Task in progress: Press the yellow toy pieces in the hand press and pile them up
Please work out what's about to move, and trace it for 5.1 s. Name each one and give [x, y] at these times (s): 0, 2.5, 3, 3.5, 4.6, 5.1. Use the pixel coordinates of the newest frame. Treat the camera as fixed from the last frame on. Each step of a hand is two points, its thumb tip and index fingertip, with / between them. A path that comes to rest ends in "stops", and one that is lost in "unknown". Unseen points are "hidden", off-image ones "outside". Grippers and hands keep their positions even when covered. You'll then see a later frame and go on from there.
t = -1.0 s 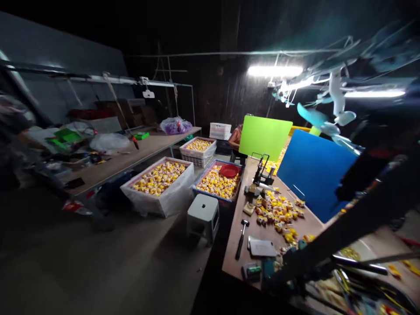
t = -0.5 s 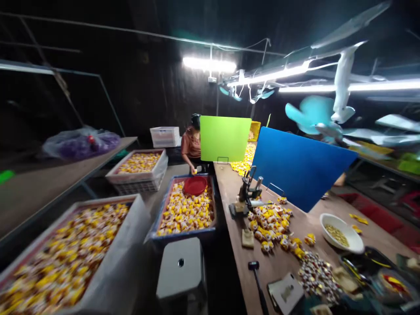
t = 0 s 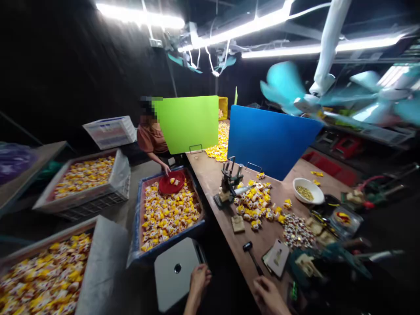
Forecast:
hand press lever with pale sleeve: [241, 190] [211, 190] [243, 191] [243, 191] [238, 189] [242, 191]
yellow toy piece: hidden hidden [214, 192] [210, 176] stops
yellow toy piece: hidden hidden hidden [228, 201] [218, 192] [215, 192]
right hand: [248, 273]/[250, 275] [201, 194]/[208, 196] [239, 196]/[243, 199] [228, 206]/[233, 201] [256, 177]/[246, 179] unknown

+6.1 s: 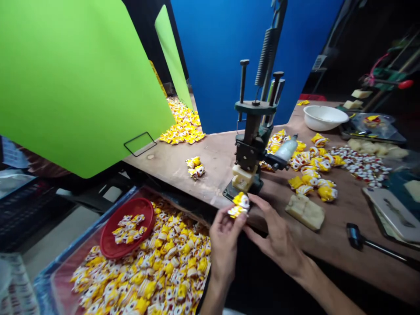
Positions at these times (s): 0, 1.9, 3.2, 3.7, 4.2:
hand press lever with pale sleeve: [286, 151] [286, 151] [301, 158] [273, 167] [282, 150]
yellow toy piece: [239, 205] [194, 167] hidden hidden hidden
yellow toy piece: hidden [296, 172] [235, 184] [211, 175] [191, 169]
left hand: [243, 213]/[235, 205] [203, 170]/[189, 170] [243, 190]/[231, 181] unknown
right hand: [246, 226]/[250, 200] [288, 171]/[291, 170] [354, 63]/[288, 118] [242, 212]/[244, 191] [263, 167]/[265, 160]

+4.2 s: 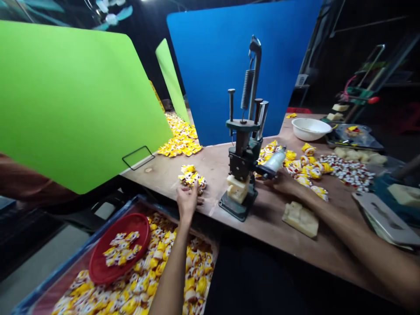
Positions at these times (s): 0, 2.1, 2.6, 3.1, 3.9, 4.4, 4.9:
yellow toy piece: hidden [225, 191] [205, 182] stops
yellow toy piece: hidden hidden [303, 181] [227, 204] [224, 198] [222, 195] [196, 183]
yellow toy piece: hidden [319, 197] [319, 197] [319, 197] [319, 197] [319, 197] [299, 192]
left hand: [196, 181]/[189, 186] [231, 193]/[220, 191] [201, 190]/[193, 189] [227, 213]/[217, 202] unknown
right hand: [259, 177]/[261, 170] [290, 140]/[293, 148] [300, 186]/[301, 181] [252, 203]/[246, 199] unknown

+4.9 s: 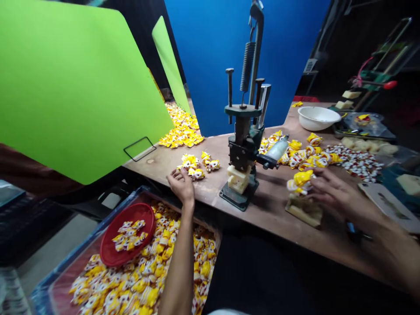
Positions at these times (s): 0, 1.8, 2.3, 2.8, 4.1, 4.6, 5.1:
hand press lever with pale sleeve: [277, 150] [277, 150] [277, 150] [277, 150] [254, 178] [274, 152] [274, 152]
yellow toy piece: [301, 182] [229, 184] [203, 192] [201, 174] [201, 174] [201, 174] hidden
yellow toy piece: hidden hidden [306, 180] [234, 193] hidden [218, 186] [191, 175]
left hand: [188, 170]/[183, 171] [235, 188]/[224, 183] [211, 194]/[199, 190] [228, 202]/[222, 194] unknown
right hand: [303, 182]/[301, 173] [295, 152]/[302, 150] [306, 178]/[306, 176] [240, 203]/[238, 194] [242, 163]/[236, 183] unknown

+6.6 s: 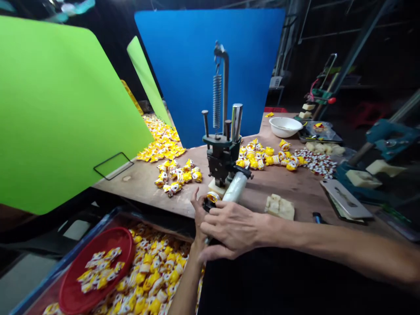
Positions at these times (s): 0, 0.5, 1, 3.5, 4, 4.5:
hand press lever with pale sleeve: [235, 188] [251, 163] stops
yellow toy piece: hidden [185, 200] [172, 187] hidden hidden hidden
yellow toy piece: hidden hidden [265, 188] [194, 207] [160, 195] [160, 184]
right hand: [187, 270]/[206, 247] [252, 165]/[258, 163] [254, 186]/[258, 180] [275, 179]/[277, 181] unknown

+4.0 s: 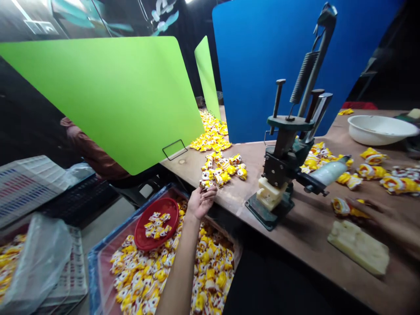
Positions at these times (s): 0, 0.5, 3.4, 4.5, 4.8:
hand press lever with pale sleeve: [327, 173] [327, 173] [327, 173] [317, 208] [344, 159]
yellow toy piece: [207, 181] [208, 171] hidden hidden hidden
yellow toy piece: hidden hidden [298, 221] [269, 201] [264, 197]
left hand: [206, 186]/[208, 186] [211, 173]/[207, 173] [252, 217]/[230, 197] unknown

